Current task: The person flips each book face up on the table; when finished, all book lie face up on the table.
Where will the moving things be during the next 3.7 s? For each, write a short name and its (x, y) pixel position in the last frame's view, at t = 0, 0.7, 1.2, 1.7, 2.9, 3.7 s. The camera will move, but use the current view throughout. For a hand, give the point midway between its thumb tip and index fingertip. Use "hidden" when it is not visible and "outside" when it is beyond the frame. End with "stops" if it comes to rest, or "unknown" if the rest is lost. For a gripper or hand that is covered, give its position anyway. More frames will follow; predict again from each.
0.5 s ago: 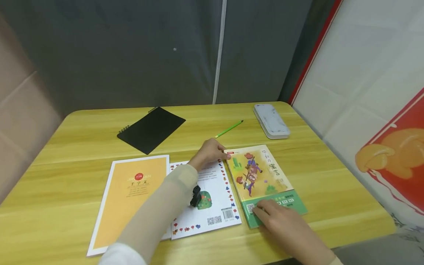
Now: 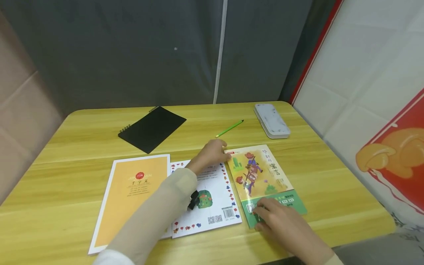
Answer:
left hand: (229, 154) (183, 154) (173, 167) (175, 169) (176, 160) (176, 155)
right hand: (255, 222) (242, 209) (232, 209) (233, 212) stops

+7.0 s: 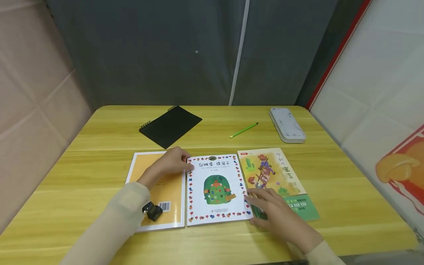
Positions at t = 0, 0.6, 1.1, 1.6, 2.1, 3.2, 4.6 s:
orange book with white border: (156, 188) (156, 188) (156, 188) (154, 189) (155, 188) (151, 181) (156, 177)
left hand: (188, 168) (191, 167) (146, 148) (135, 157) (135, 155) (127, 148) unknown
right hand: (247, 211) (247, 211) (220, 201) (180, 210) (179, 211) (178, 204) (131, 208)

